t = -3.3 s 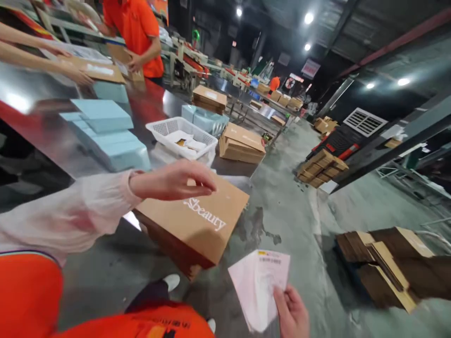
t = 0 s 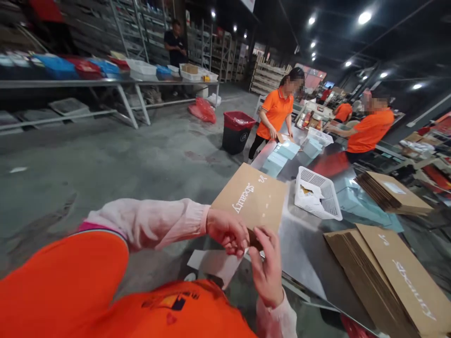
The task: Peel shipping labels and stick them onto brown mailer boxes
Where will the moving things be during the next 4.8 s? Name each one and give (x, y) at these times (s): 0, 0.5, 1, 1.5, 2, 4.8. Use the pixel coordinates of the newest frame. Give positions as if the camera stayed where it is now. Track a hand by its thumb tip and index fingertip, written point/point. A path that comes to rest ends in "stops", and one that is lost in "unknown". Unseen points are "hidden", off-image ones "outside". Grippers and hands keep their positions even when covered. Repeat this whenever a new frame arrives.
strip of shipping labels: (229, 263) (233, 261) (239, 243) (207, 232) (214, 234) (246, 212)
flat brown mailer box with beauty logo: (250, 200) (250, 200) (250, 200) (250, 200) (256, 205) (303, 293)
right hand: (252, 247)/(250, 236) (250, 250)/(250, 252) (261, 193)/(266, 195) (242, 207)/(249, 192) (279, 225)/(279, 216) (332, 275)/(344, 272)

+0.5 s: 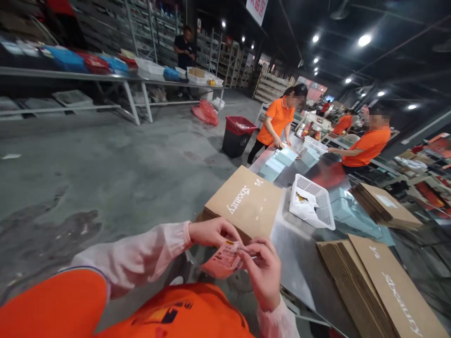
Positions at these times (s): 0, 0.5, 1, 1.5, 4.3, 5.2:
strip of shipping labels: (224, 260) (231, 245) (200, 230) (207, 233) (240, 212) (218, 252)
flat brown mailer box with beauty logo: (245, 202) (245, 202) (245, 202) (252, 208) (292, 300) hidden
flat brown mailer box: hidden hidden hidden hidden (309, 262) (299, 264)
right hand: (241, 250)/(241, 252) (257, 196)/(262, 199) (237, 208)/(245, 194) (273, 228)/(273, 221) (322, 282)/(334, 280) (246, 211)/(245, 212)

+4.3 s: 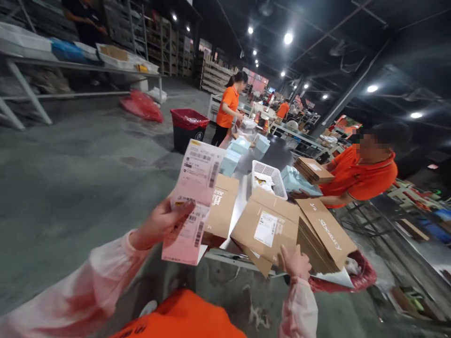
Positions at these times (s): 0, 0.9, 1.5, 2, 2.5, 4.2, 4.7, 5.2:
strip of shipping labels: (192, 202) (181, 250) (157, 247) (188, 240) (216, 235) (182, 197) (203, 199) (189, 238)
flat brown mailer box: (266, 226) (253, 229) (253, 229) (253, 229) hidden hidden hidden hidden
flat brown mailer box: (220, 207) (220, 207) (220, 207) (217, 201) (265, 238) hidden hidden hidden
flat brown mailer box: hidden hidden hidden hidden (195, 198) (209, 198) hidden hidden
white shipping label: hidden (197, 216) (198, 195) (210, 199) (258, 237) hidden hidden hidden
left hand: (201, 209)/(197, 212) (200, 220)/(198, 220) (157, 243)/(164, 253) unknown
right hand: (278, 238)/(287, 233) (204, 201)/(204, 203) (183, 212)/(184, 196) (236, 213)/(238, 208) (237, 239)/(239, 222) unknown

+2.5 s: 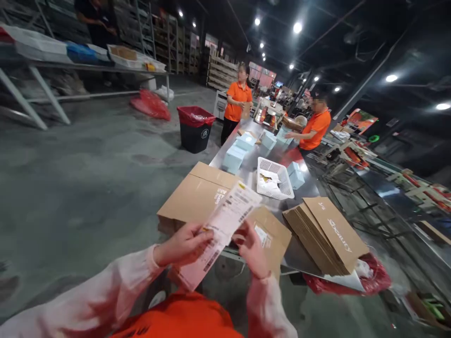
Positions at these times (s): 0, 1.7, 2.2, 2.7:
strip of shipping labels: (218, 235) (186, 195) (205, 199) (192, 237)
flat brown mailer box: (197, 197) (213, 197) hidden hidden
left hand: (215, 232)/(216, 232) (187, 185)/(190, 187) (202, 200)/(215, 197) (197, 225)/(195, 229)

